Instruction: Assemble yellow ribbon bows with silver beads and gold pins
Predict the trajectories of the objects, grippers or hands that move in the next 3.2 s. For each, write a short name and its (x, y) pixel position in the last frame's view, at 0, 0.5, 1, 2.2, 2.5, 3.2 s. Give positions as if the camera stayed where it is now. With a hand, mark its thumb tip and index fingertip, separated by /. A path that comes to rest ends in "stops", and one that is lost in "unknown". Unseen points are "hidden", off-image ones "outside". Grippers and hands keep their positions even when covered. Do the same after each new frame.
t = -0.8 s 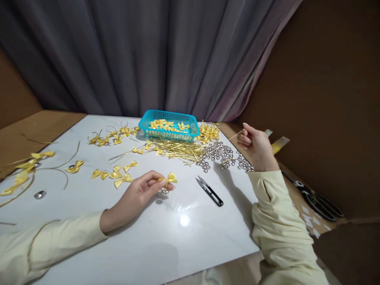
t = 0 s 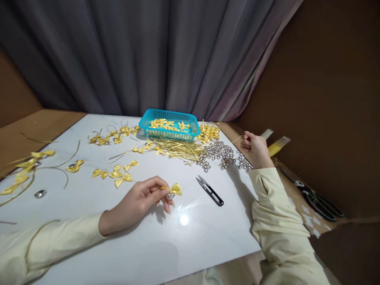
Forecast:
yellow ribbon bow with silver bead: (172, 192) (173, 194) (176, 191) (175, 197) (174, 194) (174, 178)
thin gold needle: (237, 139) hidden hidden (199, 178) (198, 178) hidden
left hand: (169, 189)/(168, 197) (169, 190)/(170, 199) (171, 187)/(173, 196) (175, 193)/(175, 201) (176, 198)/(177, 197) (173, 190)/(174, 176)
right hand: (244, 129)/(245, 138) (241, 129)/(236, 134) (180, 195)/(188, 211) (181, 189)/(183, 198) (177, 191)/(182, 202) (180, 187)/(177, 192)

